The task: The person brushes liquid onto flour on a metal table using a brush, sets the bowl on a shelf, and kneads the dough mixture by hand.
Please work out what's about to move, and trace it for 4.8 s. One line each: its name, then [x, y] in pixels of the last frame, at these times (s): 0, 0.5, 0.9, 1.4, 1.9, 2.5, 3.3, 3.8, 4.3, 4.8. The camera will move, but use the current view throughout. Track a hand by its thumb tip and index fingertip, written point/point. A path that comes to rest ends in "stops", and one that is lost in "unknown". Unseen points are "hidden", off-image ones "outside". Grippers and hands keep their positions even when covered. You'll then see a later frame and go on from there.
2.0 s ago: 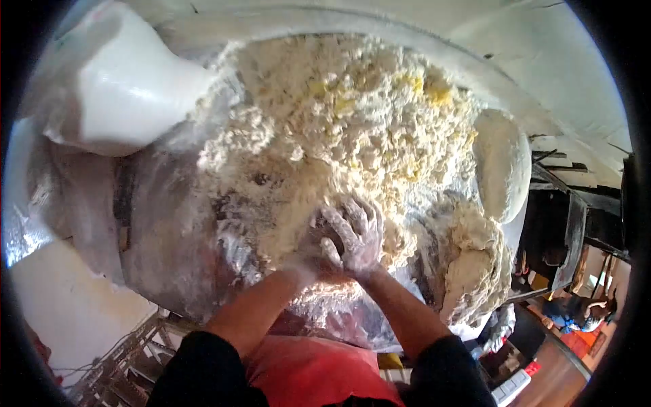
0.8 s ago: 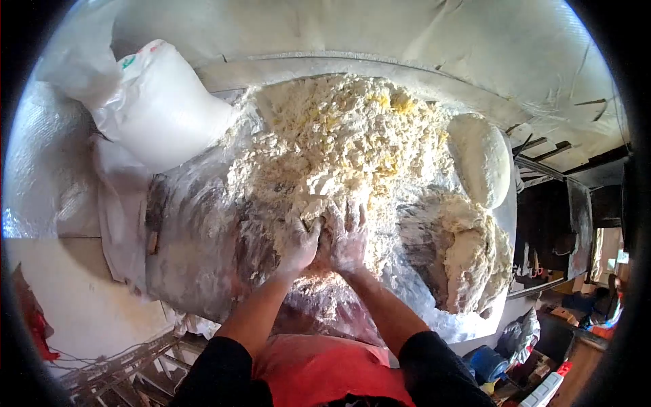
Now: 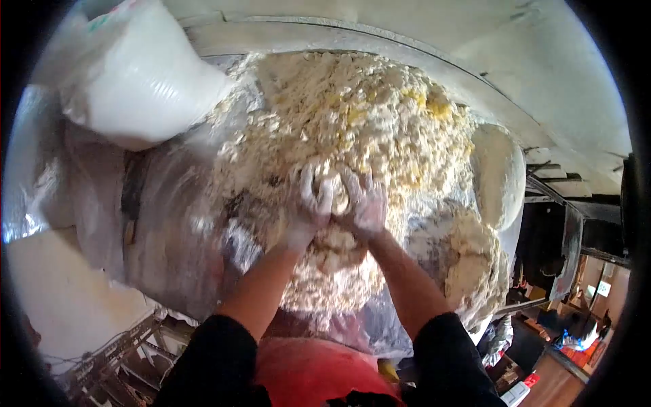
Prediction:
kneaded lump of dough: [334, 203] [329, 278] [340, 205] [324, 259] [325, 232] [330, 210] [326, 239] [330, 265] [323, 213] [298, 260]
left hand: [327, 182]/[311, 162] [335, 305]/[332, 280] [349, 205]/[337, 175] [336, 298]/[323, 263] [344, 211]/[324, 186] [337, 220]/[320, 186] [330, 266]/[323, 227] [340, 266]/[327, 225] [336, 250]/[323, 204] [313, 275]/[305, 238]
right hand: [331, 212]/[341, 172] [336, 308]/[346, 281] [340, 215]/[350, 182] [331, 293]/[333, 263] [327, 256]/[343, 208] [332, 224]/[343, 195] [327, 272]/[340, 237] [319, 313]/[327, 280] [327, 250]/[340, 211] [316, 305]/[323, 273]

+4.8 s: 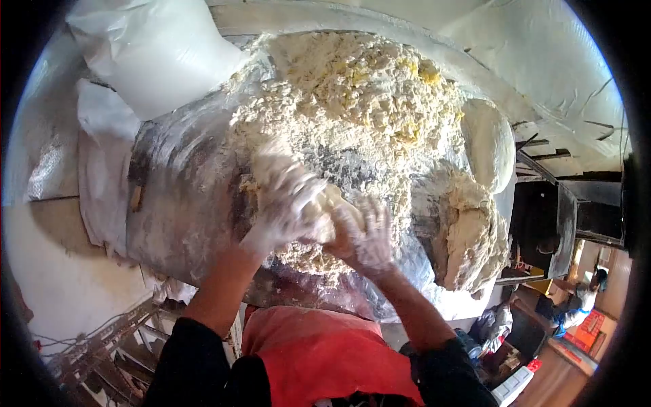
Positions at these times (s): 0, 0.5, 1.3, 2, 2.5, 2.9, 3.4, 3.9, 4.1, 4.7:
kneaded lump of dough: [310, 201] [314, 166] [326, 179] [314, 135] [326, 186] [334, 193] [338, 180] [348, 226] [340, 201] [350, 216]
left hand: [325, 214]/[317, 182] [327, 173]/[320, 143] [303, 298]/[313, 278] [261, 169]/[252, 151] [330, 188]/[324, 160] [319, 176]/[307, 159] [334, 141]/[315, 120] [361, 244]/[355, 213] [349, 209]/[339, 180] [365, 211]/[352, 179]
right hand: [327, 250]/[336, 210] [330, 211]/[339, 165] [304, 246]/[315, 220] [338, 153]/[345, 120] [338, 202]/[355, 181] [349, 186]/[368, 162] [342, 142]/[360, 127] [353, 263]/[374, 218] [339, 205]/[344, 174] [348, 256]/[359, 221]

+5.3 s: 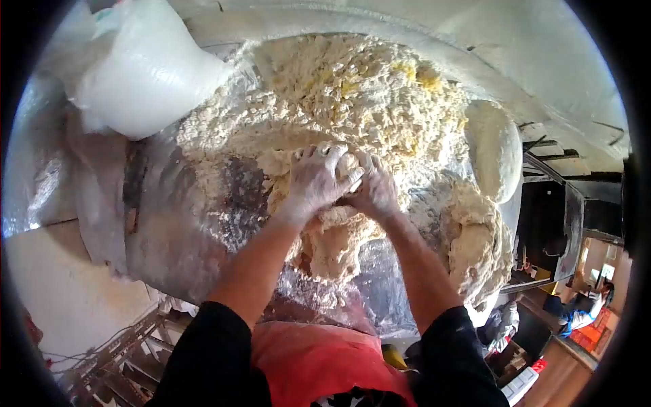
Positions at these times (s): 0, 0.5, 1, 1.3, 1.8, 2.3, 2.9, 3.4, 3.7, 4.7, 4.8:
kneaded lump of dough: [334, 209] [333, 236] [328, 219] [323, 240] [331, 197] [322, 222] [322, 238] [302, 214] [317, 205] [310, 234] [313, 245]
left hand: [346, 177]/[336, 154] [349, 269]/[335, 237] [348, 184]/[338, 162] [335, 273]/[325, 248] [334, 182]/[318, 154] [346, 255]/[334, 225] [340, 229]/[332, 201] [309, 242]/[310, 213] [334, 182]/[329, 155] [323, 201]/[305, 151] [331, 211]/[321, 175]
right hand: [337, 209]/[357, 175] [346, 268]/[345, 244] [336, 235]/[357, 189] [331, 273]/[336, 243] [327, 210]/[342, 167] [338, 252]/[345, 225] [336, 288]/[343, 243] [318, 265]/[325, 233] [325, 254]/[345, 202] [328, 268]/[335, 247] [338, 265]/[357, 238]

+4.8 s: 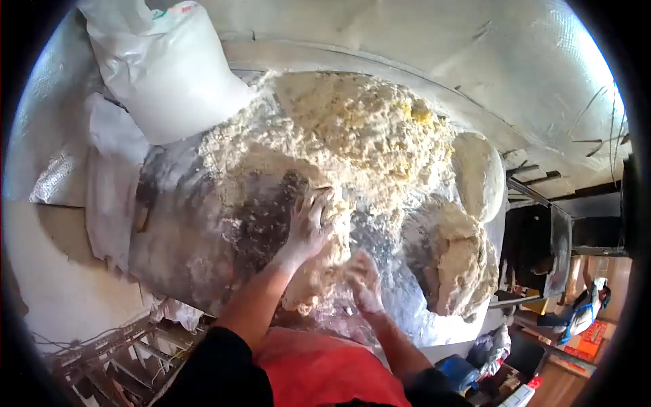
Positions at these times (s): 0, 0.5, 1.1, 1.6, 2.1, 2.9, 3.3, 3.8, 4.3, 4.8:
kneaded lump of dough: [320, 249] [321, 207] [329, 263] [330, 222] [329, 255] [331, 256] [322, 203] [319, 241] [323, 195] [319, 232]
left hand: [338, 220]/[332, 189] [324, 193]/[315, 170] [341, 276]/[342, 257] [337, 197]/[326, 171] [337, 279]/[331, 260] [338, 271]/[331, 236] [329, 205]/[319, 173] [324, 255]/[323, 234] [333, 181]/[320, 158] [330, 258]/[318, 235]
right hand: [342, 268]/[357, 248] [326, 175]/[326, 165] [341, 294]/[352, 265] [337, 199]/[341, 176] [335, 277]/[339, 251] [334, 295]/[344, 258] [317, 212]/[334, 177] [322, 267]/[331, 236] [326, 208]/[338, 166] [326, 252]/[328, 232]

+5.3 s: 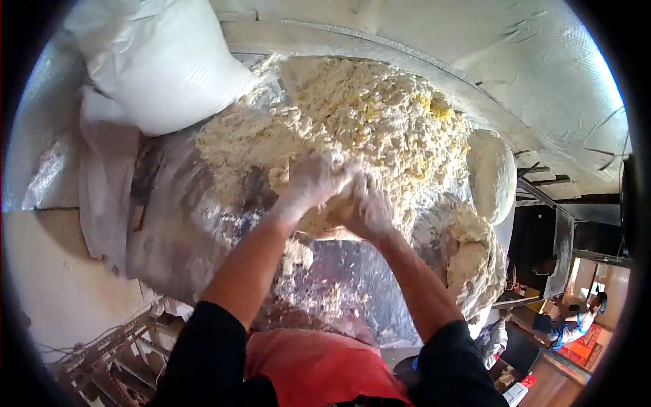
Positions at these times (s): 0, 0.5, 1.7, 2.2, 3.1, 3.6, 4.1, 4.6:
kneaded lump of dough: [328, 203] [301, 238] [217, 230] [183, 207] stops
crumbly portion of dough mixture: hidden hidden hidden hidden hidden hidden [342, 166] [378, 163]
left hand: [349, 174]/[335, 157] [301, 271]/[290, 239] [194, 242]/[186, 224] [251, 269]/[246, 244] [275, 313]/[254, 282] [270, 171]/[249, 145] [318, 170]/[303, 144] [303, 133]/[290, 122]
right hand: [339, 224]/[360, 188] [303, 273]/[315, 241] [211, 252]/[225, 211] [352, 275]/[356, 253] [333, 331]/[323, 310] [394, 225]/[413, 205] [401, 231]/[421, 211] [455, 189]/[460, 183]

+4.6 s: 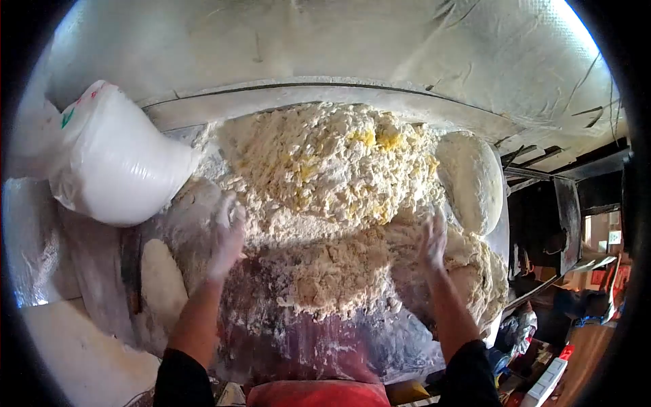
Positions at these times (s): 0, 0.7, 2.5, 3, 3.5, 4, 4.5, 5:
crumbly portion of dough mixture: [331, 219] [340, 228] [314, 283] [318, 284] [317, 275] [312, 268] [319, 278] [312, 284]
left hand: [244, 209]/[235, 196] [321, 245]/[307, 213] [321, 265]/[315, 243] [316, 262]/[303, 232] [313, 305]/[301, 285] [307, 278]/[305, 250] [257, 300]/[234, 270] [313, 309]/[304, 279]
right hand: [427, 219]/[434, 206] [365, 240]/[375, 233] [322, 287]/[327, 251] [331, 266]/[334, 232] [327, 311]/[335, 282] [310, 288]/[314, 253] [373, 301]/[404, 263] [316, 314]/[314, 273]

